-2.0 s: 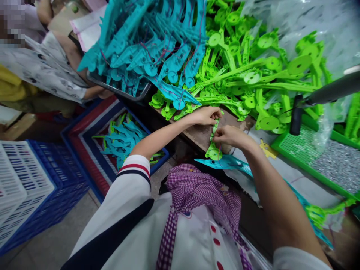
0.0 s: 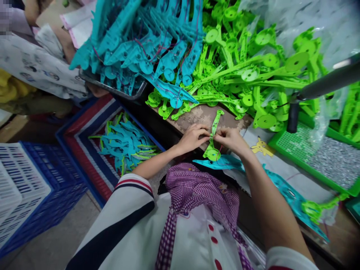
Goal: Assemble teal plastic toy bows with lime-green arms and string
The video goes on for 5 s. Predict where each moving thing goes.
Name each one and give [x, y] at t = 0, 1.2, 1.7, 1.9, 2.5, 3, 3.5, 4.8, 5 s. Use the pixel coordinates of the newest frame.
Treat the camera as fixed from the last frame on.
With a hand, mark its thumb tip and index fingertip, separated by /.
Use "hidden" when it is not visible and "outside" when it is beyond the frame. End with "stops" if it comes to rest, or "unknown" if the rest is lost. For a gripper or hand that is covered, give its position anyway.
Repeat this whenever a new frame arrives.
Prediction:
thin red string: [212, 137] [215, 140] [212, 134] [213, 134] [214, 142] [223, 151] [225, 157] [231, 159] [237, 159]
left hand: [210, 138]/[210, 137] [215, 140]/[214, 136] [213, 133]/[211, 132] [212, 134]/[210, 133] [215, 138]/[212, 134] [214, 140]/[212, 134] [215, 139]/[219, 134] [213, 154]/[224, 161] [214, 155]/[224, 161]
right hand: [214, 138]/[217, 141] [214, 142]/[216, 146] [210, 134]/[214, 136] [213, 135]/[214, 137] [215, 144]/[210, 145] [226, 156]/[221, 153] [229, 165]/[223, 161] [236, 160]/[235, 161] [240, 158]/[240, 160]

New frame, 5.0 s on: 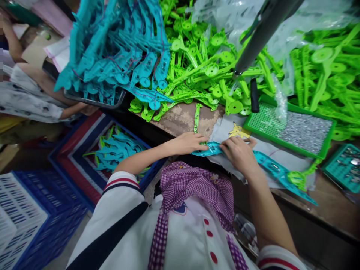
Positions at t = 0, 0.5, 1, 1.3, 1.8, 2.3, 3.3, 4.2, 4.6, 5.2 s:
thin red string: [218, 146] [221, 149] [222, 146] [229, 149] [229, 149] [229, 151] [218, 147] [214, 148] [214, 148] [197, 121]
left hand: [198, 146]/[207, 150] [199, 147]/[206, 149] [199, 148]/[206, 149] [200, 148]/[206, 149] [199, 148]/[206, 149] [200, 148]/[206, 149] [198, 147]/[208, 149] [192, 123]/[195, 123] [193, 122]/[195, 121] [194, 122]/[196, 119]
right hand: [220, 144]/[222, 147] [224, 146]/[225, 150] [223, 143]/[225, 145] [229, 147]/[232, 153] [229, 148]/[233, 154] [232, 149]/[232, 151] [218, 147]/[217, 146] [214, 155]/[213, 148] [200, 124]/[197, 115] [199, 125]/[196, 116]

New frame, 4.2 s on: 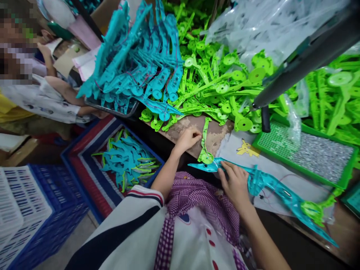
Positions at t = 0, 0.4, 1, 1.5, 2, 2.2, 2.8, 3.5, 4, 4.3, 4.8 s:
translucent white curved plastic blade: [294, 126] [294, 126] [294, 126] [294, 126] [294, 126] [294, 126] [294, 126] [295, 120] [316, 128] [216, 162] [182, 149]
thin red string: [220, 164] [220, 164] [205, 134] [206, 134] [206, 132] [206, 130] [206, 132] hidden hidden hidden hidden
left hand: [200, 136]/[202, 136] [201, 135]/[202, 134] [201, 135]/[204, 132] [203, 135]/[205, 133] [204, 132]/[203, 131] [204, 130]/[204, 129] [204, 129]/[203, 128] [188, 143]/[184, 142] [214, 138]/[208, 133] [225, 171]/[223, 156] [186, 147]/[185, 138]
right hand: [220, 171]/[219, 163] [208, 139]/[206, 129] [206, 139]/[204, 129] [207, 139]/[204, 130] [206, 139]/[204, 129] [206, 139]/[204, 129] [215, 128]/[211, 117] [285, 129]/[297, 129] [313, 152]/[314, 154] [226, 185]/[222, 182] [215, 136]/[205, 126]

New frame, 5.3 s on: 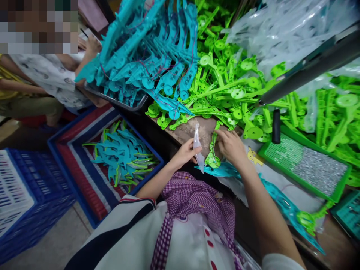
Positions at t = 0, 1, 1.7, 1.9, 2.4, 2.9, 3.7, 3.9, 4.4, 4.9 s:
translucent white curved plastic blade: [198, 148] [202, 142] [205, 129] [205, 129] [206, 129] [203, 132] [202, 138] [200, 140] [204, 145] [207, 140]
left hand: [203, 148]/[200, 138] [208, 144]/[203, 129] [205, 137]/[210, 136] [206, 138]/[212, 137] [206, 135]/[209, 134] [204, 138]/[201, 123] [203, 142]/[202, 135] [205, 145]/[202, 139] [207, 148]/[205, 138] [212, 145]/[211, 132]
right hand: [219, 139]/[215, 131] [222, 138]/[222, 136] [218, 150]/[216, 142] [215, 149]/[214, 140] [215, 149]/[214, 140] [216, 151]/[214, 144] [211, 152]/[211, 148] [210, 153]/[211, 148] [211, 154]/[207, 148] [211, 154]/[208, 148]

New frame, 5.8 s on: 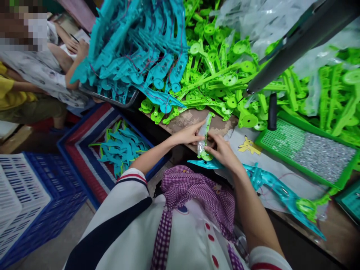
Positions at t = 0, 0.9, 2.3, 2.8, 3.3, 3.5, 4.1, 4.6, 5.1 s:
lime-green arm cover half: hidden hidden hidden hidden hidden hidden [209, 81] [190, 132] [209, 138]
left hand: [204, 140]/[208, 122] [205, 132]/[208, 130] [198, 90]/[197, 88] [198, 81]/[198, 91] [183, 101]/[185, 103] [178, 111]/[180, 114] [210, 86]/[214, 83] [195, 124]/[195, 124] [204, 119]/[209, 110]
right hand: [204, 146]/[205, 134] [209, 134]/[203, 135] [213, 166]/[208, 162] [215, 161]/[210, 157] [230, 157]/[225, 153] [220, 143]/[215, 140] [217, 153]/[212, 153] [202, 152]/[192, 147] [215, 155]/[217, 157]

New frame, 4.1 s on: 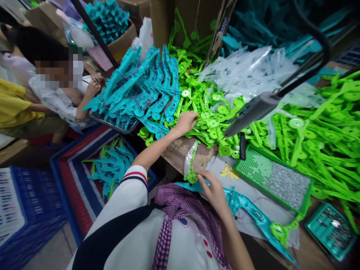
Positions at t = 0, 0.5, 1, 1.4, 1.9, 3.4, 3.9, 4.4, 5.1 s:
lime-green arm cover half: [195, 119] [178, 160] [194, 165] [191, 166] [191, 165] [195, 161] stops
left hand: [195, 123]/[199, 120] [181, 154]/[182, 154] [189, 150]/[193, 143] [195, 151]/[198, 145] [195, 149]/[198, 147] [199, 153]/[200, 146] [194, 159]/[199, 154] stops
right hand: [198, 179]/[195, 178] [185, 178]/[179, 172] [197, 181]/[201, 182] [193, 178]/[198, 180] [193, 176]/[197, 179] [196, 181]/[191, 175] [196, 181]/[193, 172] [192, 182]/[188, 174] [192, 181]/[187, 175]

